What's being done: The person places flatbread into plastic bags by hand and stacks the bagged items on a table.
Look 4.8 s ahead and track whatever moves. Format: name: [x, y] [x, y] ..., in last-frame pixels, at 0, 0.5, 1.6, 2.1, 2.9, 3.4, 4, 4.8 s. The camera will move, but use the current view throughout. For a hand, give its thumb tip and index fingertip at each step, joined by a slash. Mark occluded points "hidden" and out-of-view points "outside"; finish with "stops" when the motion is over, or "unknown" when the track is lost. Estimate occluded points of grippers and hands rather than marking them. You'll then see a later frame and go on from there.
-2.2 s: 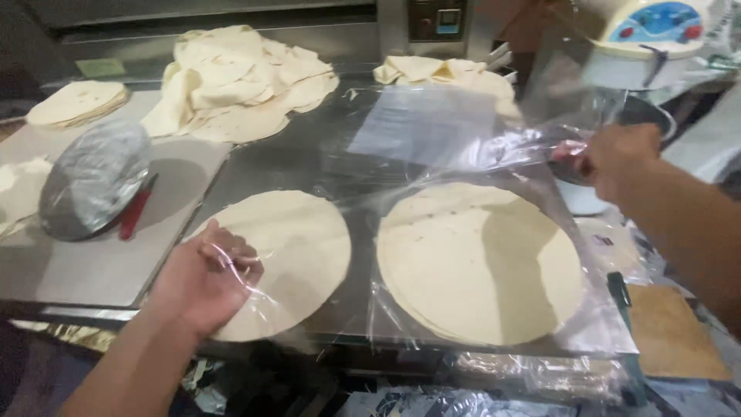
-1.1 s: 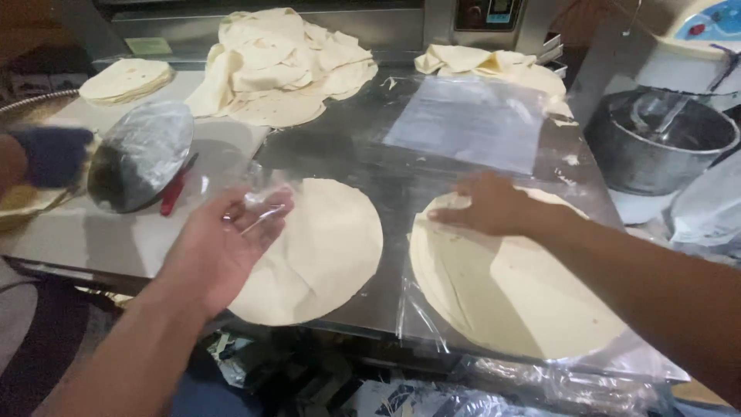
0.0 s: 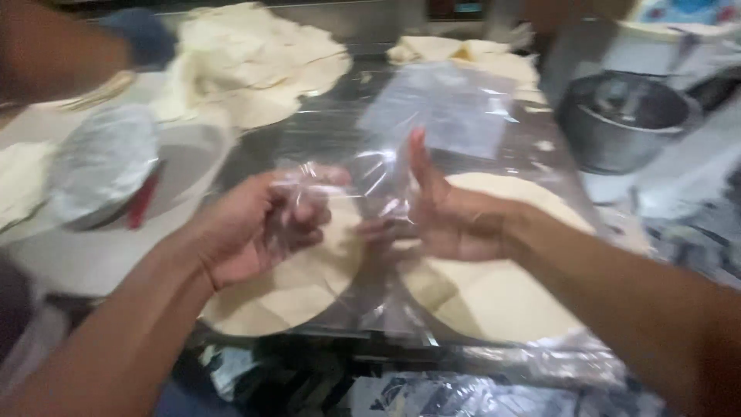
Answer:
round flatbread: [284, 269] [284, 269] [284, 269] [284, 269] [269, 245] [268, 245] [283, 228] [554, 98]
clear plastic sheet: [365, 191] [504, 189] [526, 262] [523, 268] [491, 232] stops
left hand: [305, 185]/[342, 179] [434, 173]/[445, 167] [416, 274]/[412, 278] [398, 293]/[376, 284] [207, 287]/[214, 286] [217, 293]/[210, 287] [280, 261]/[258, 235] [449, 183]/[473, 237]
right hand: [430, 132]/[372, 209] [580, 196]/[553, 196] [630, 276]/[626, 294] [619, 299]/[639, 309] [229, 296]/[255, 288] [231, 286]/[247, 289] [296, 212]/[300, 220] [612, 30]/[581, 20]

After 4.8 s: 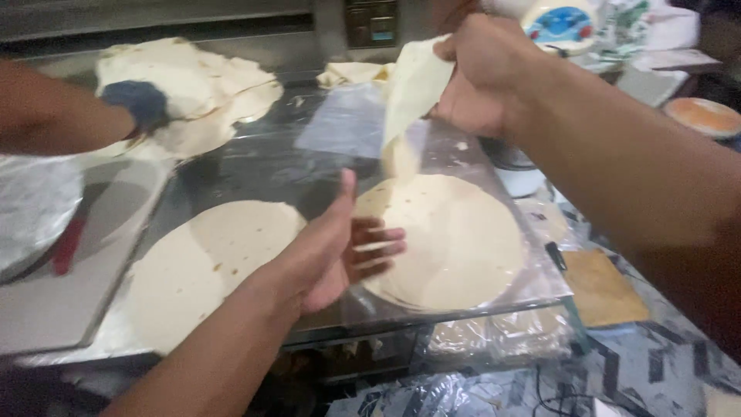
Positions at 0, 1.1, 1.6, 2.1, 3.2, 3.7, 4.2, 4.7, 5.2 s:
round flatbread: [411, 98] [431, 243] [440, 246] stops
clear plastic sheet: hidden [286, 159] [291, 166] [297, 147] [427, 211] [448, 187] [585, 213] [655, 222] [481, 108]
clear plastic sheet: hidden hidden hidden [307, 149] [398, 215] [401, 184] [360, 159] [254, 175] [241, 170]
left hand: [347, 176]/[380, 222] [361, 247]/[343, 247] [287, 263]/[278, 261] [258, 255]/[266, 261] [358, 192]/[302, 205] [370, 182]/[377, 181] [351, 96]/[351, 109] [279, 104]/[226, 110] [440, 175]/[478, 237]
right hand: [440, 45]/[423, 39] [489, 248]/[514, 236] [362, 194]/[355, 179] [294, 190]/[307, 176] [464, 198]/[476, 214] [538, 172]/[528, 181] [675, 206]/[645, 224] [731, 209]/[665, 220] [559, 37]/[507, 40]

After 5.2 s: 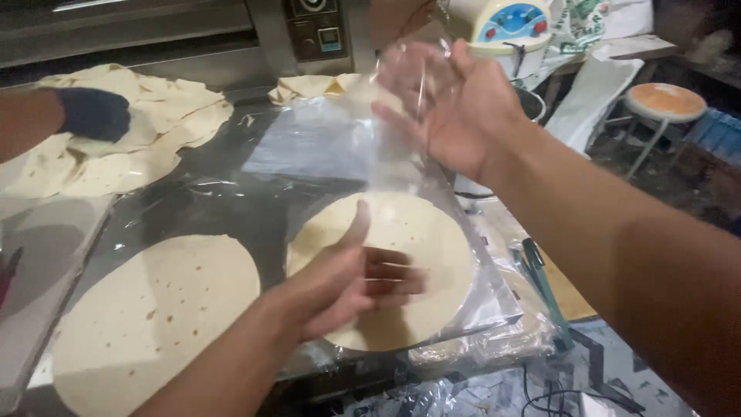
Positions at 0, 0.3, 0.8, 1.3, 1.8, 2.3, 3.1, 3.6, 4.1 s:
round flatbread with brown spots: [156, 322] [156, 322] [156, 322] [156, 322] [156, 322] [156, 322] [124, 312] [129, 311] [135, 307]
clear plastic sheet: [399, 127] [349, 146] [371, 260] [372, 270] [371, 269] [358, 242] stops
left hand: [357, 202]/[407, 261] [314, 187]/[331, 194] [307, 248]/[297, 284] [287, 317]/[272, 318] [282, 332]/[263, 340] [71, 390]/[85, 383] [45, 387]/[53, 375] [59, 384]/[66, 385] [94, 388]/[64, 397]
right hand: [462, 54]/[412, 59] [452, 109]/[416, 130] [441, 224]/[446, 236] [463, 284]/[464, 302] [474, 289]/[503, 309] [266, 283]/[290, 278] [50, 387]/[86, 386] [42, 385]/[82, 392] [117, 300]/[140, 317]

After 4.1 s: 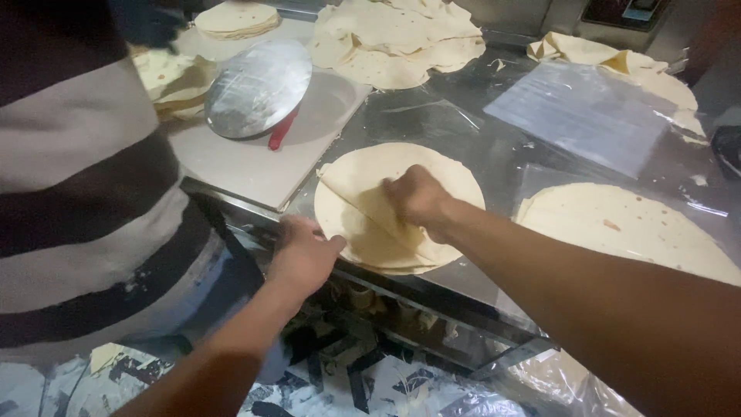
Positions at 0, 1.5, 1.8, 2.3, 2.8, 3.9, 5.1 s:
round flatbread with brown spots: [388, 197] [723, 201] outside [714, 316] [684, 316] [657, 311] [657, 311]
clear plastic sheet: [423, 122] [423, 122] [423, 122] [423, 122] [423, 122] [449, 117] [740, 331]
left hand: [340, 241]/[319, 235] [609, 231]/[614, 303] [736, 297]/[692, 302] [623, 290]/[605, 301] [554, 280]/[540, 290] [477, 132]/[455, 142] [667, 249]/[629, 276]
right hand: [384, 185]/[387, 207] outside outside outside outside outside outside

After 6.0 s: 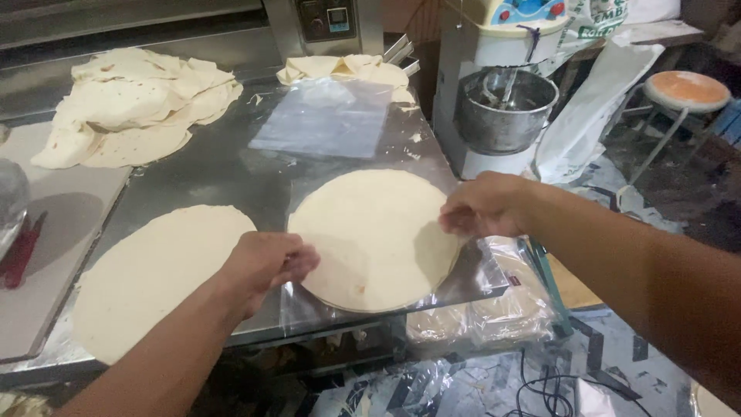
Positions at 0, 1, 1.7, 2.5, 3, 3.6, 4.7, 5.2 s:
round flatbread: [160, 278] [160, 278] [160, 278] [161, 275] [143, 260] [381, 108] [384, 249] [373, 255]
clear plastic sheet: [376, 237] [369, 250] [278, 231] [278, 231] [278, 231] [278, 231] hidden hidden
left hand: [297, 238]/[307, 247] [277, 291]/[268, 311] [60, 365]/[65, 352] [97, 361]/[82, 359] [134, 325]/[72, 307] [245, 250]/[264, 269] [319, 257]/[305, 254] [251, 240]/[224, 245]
right hand: [442, 204]/[443, 210] [458, 254]/[467, 273] [119, 327]/[143, 318] [115, 326]/[126, 333] [95, 260]/[121, 257] [368, 36]/[348, 41] [442, 258]/[446, 263] [410, 175]/[422, 187]

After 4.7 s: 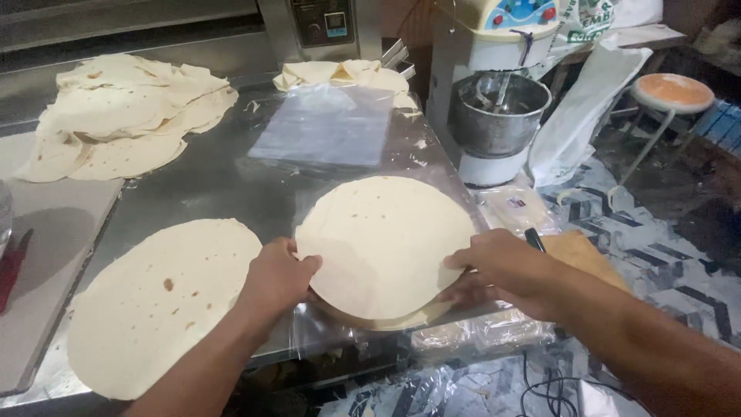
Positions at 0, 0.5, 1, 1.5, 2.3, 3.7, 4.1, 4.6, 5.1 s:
clear plastic sheet: [324, 126] [324, 126] [314, 120] [312, 126] [356, 105] [361, 217] [354, 165] [370, 247] [370, 253]
left hand: [320, 257]/[306, 254] [251, 242]/[223, 247] [149, 264]/[131, 279] [127, 319]/[124, 328] [139, 143]/[173, 176] [290, 225]/[298, 239] [273, 172]/[281, 158] [296, 257]/[286, 278] [277, 293]/[252, 280]
right hand: [445, 254]/[447, 259] [407, 173]/[419, 185] [320, 163]/[333, 156] [335, 113]/[343, 114] [419, 21]/[397, 24] [439, 214]/[434, 226] [452, 155]/[436, 128] [446, 222]/[449, 237] [452, 272]/[463, 289]

